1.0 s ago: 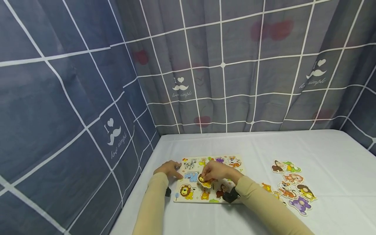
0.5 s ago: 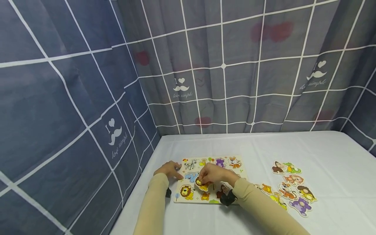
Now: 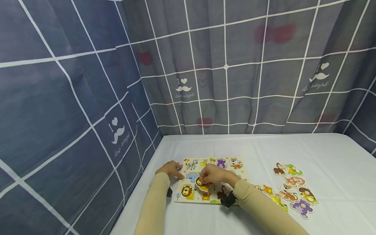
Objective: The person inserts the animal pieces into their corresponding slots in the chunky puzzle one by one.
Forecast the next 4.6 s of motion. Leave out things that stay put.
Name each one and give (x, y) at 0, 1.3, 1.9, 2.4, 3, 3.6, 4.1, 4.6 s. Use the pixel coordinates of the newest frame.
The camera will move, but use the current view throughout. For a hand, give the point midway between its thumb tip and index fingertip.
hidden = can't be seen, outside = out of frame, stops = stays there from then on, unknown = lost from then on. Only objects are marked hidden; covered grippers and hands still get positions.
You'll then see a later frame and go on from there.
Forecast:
lion puzzle piece: (202, 185) (192, 191) (189, 192) stops
right hand: (200, 185) (189, 191) (186, 192) (184, 193) (184, 194) (185, 194) (189, 196) (191, 198)

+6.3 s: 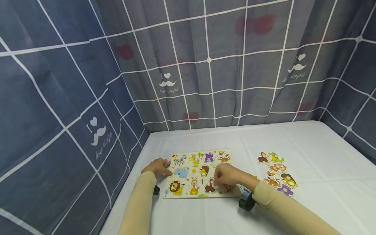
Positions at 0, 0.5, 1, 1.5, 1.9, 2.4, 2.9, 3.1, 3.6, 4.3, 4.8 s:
right hand: (215, 186) (226, 186) (240, 184) (255, 188) (261, 190) (265, 192) (265, 192) (265, 193) (266, 194) (266, 193) (262, 190)

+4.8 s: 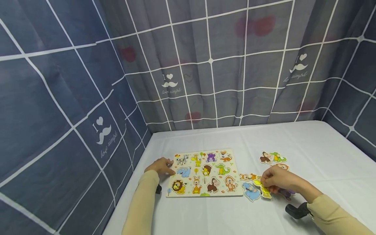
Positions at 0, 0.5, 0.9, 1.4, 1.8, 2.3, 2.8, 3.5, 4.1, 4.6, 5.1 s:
yellow giraffe puzzle piece: (263, 189) (257, 185) (253, 183) (248, 182) (243, 179) (238, 177) (232, 175) (224, 174) (216, 171) (213, 169) (208, 168)
right hand: (264, 188) (257, 185) (253, 183) (247, 181) (242, 179) (238, 177) (231, 174) (224, 173) (216, 170) (212, 168) (208, 167)

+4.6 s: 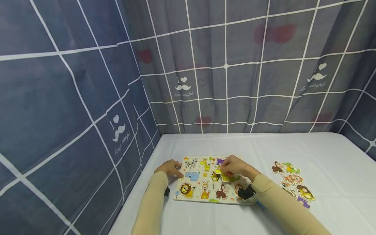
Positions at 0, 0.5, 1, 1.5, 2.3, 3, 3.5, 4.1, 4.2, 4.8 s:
yellow giraffe puzzle piece: (223, 174) (218, 173) (214, 171) (212, 170) (208, 167) stops
right hand: (222, 173) (218, 172) (215, 171) (213, 169) (208, 167) stops

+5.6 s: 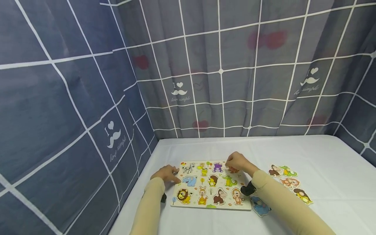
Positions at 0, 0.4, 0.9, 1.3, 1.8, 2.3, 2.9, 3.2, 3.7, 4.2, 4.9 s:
blue elephant puzzle piece: (260, 206) (260, 206) (260, 206) (260, 206) (260, 207) (258, 206) (260, 204) (258, 203) (255, 201) (251, 200) (247, 197)
right hand: (225, 167) (236, 169) (245, 182) (252, 197) (258, 207) (258, 207) (259, 204) (258, 203) (256, 201) (251, 200) (245, 197)

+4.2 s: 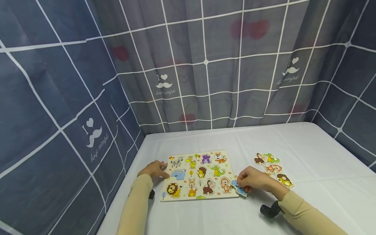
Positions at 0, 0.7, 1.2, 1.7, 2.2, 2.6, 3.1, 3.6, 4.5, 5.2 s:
blue elephant puzzle piece: (239, 189) (235, 187) (231, 185) (226, 185) (224, 184) (218, 183) (211, 182) (207, 180) (201, 176) (195, 176)
right hand: (239, 189) (233, 187) (230, 185) (225, 184) (222, 184) (217, 183) (210, 182) (206, 180) (200, 176) (193, 176)

